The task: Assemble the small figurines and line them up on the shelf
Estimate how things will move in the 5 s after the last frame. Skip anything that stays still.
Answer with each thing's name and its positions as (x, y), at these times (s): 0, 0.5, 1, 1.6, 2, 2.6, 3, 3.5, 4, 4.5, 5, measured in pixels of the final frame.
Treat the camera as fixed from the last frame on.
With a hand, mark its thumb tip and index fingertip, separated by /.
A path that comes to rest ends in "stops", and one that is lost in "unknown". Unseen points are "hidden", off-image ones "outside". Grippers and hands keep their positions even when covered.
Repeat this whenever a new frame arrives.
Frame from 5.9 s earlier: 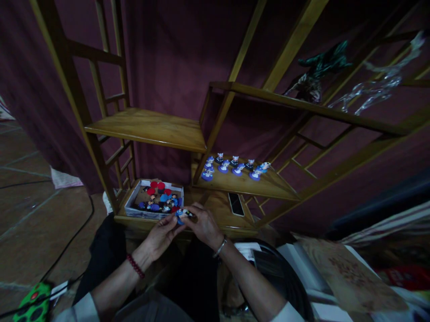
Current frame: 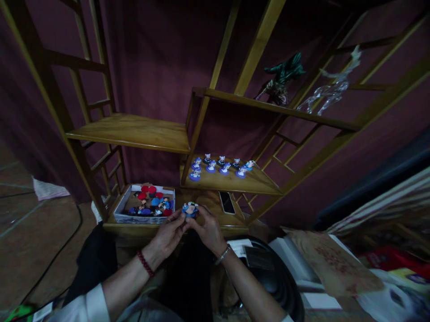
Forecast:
small figurine with light blue base: (190, 209) (203, 212) (222, 212) (243, 205) (258, 198) (267, 188) (267, 184) (265, 181) (263, 177) (259, 174) (258, 173)
left hand: (186, 215)/(185, 210) (200, 217)/(199, 211) (222, 218)/(221, 212) (242, 216)/(241, 205) (261, 209)/(263, 201) (270, 199)/(274, 194) (265, 194)/(273, 189) (261, 193)/(267, 186) (265, 189)/(271, 186) (262, 188)/(267, 187) (260, 188)/(264, 188)
right hand: (189, 218)/(189, 210) (201, 220)/(203, 210) (221, 218)/(221, 211) (241, 212)/(243, 203) (255, 205)/(257, 197) (264, 195)/(265, 189) (265, 190)/(265, 184) (263, 186)/(264, 181) (261, 182)/(262, 177) (258, 179)/(258, 175) (258, 178)/(257, 174)

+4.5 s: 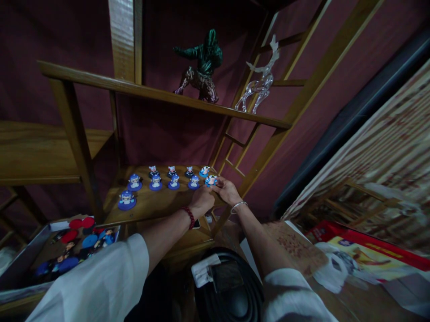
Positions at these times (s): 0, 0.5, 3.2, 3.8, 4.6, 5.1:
left hand: (212, 199)/(217, 197) (211, 198)/(216, 198) (212, 199)/(216, 195) (209, 205)/(215, 203) (197, 220)/(207, 216) (193, 221)/(201, 217)
right hand: (210, 187)/(211, 182) (210, 185)/(210, 180) (216, 187)/(212, 177) (225, 187)/(223, 178) (216, 205)/(214, 194) (209, 190)/(217, 179)

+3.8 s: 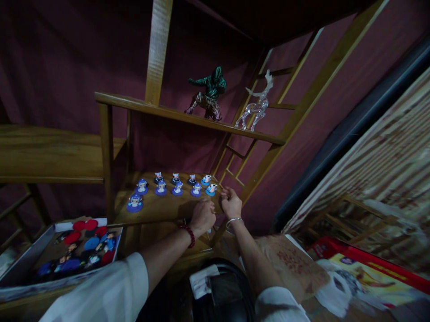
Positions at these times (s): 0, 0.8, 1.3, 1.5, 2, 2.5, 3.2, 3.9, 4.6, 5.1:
left hand: (210, 212)/(216, 210) (199, 226)/(209, 222) (195, 226)/(203, 222) (198, 224)/(204, 219) (196, 222)/(206, 217) (195, 223)/(206, 217) (194, 224)/(206, 218) (193, 230)/(204, 221) (181, 249)/(192, 240) (149, 266)/(163, 254)
right hand: (225, 196)/(224, 187) (217, 213)/(215, 202) (210, 198)/(218, 188) (208, 195)/(218, 185) (207, 192)/(214, 183) (207, 192)/(213, 183) (216, 195)/(219, 185) (218, 206)/(214, 198) (204, 216)/(200, 208) (172, 240)/(167, 227)

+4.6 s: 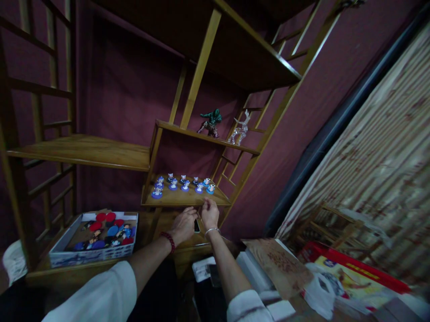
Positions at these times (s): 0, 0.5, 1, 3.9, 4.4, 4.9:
left hand: (192, 223)/(199, 219) (170, 234)/(179, 229) (154, 240)/(160, 235) (97, 243)/(102, 238) unknown
right hand: (208, 204)/(204, 199) (185, 218)/(181, 210) (162, 232)/(156, 225) (113, 243)/(111, 241) stops

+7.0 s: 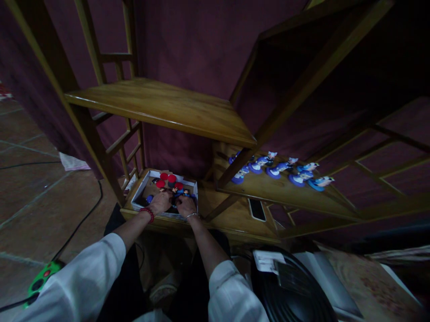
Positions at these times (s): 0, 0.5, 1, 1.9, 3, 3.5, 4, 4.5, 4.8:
left hand: (169, 199)/(173, 200) (171, 200)/(174, 201) (171, 202)/(173, 202) (169, 199)/(173, 191) (151, 200)/(158, 196) unknown

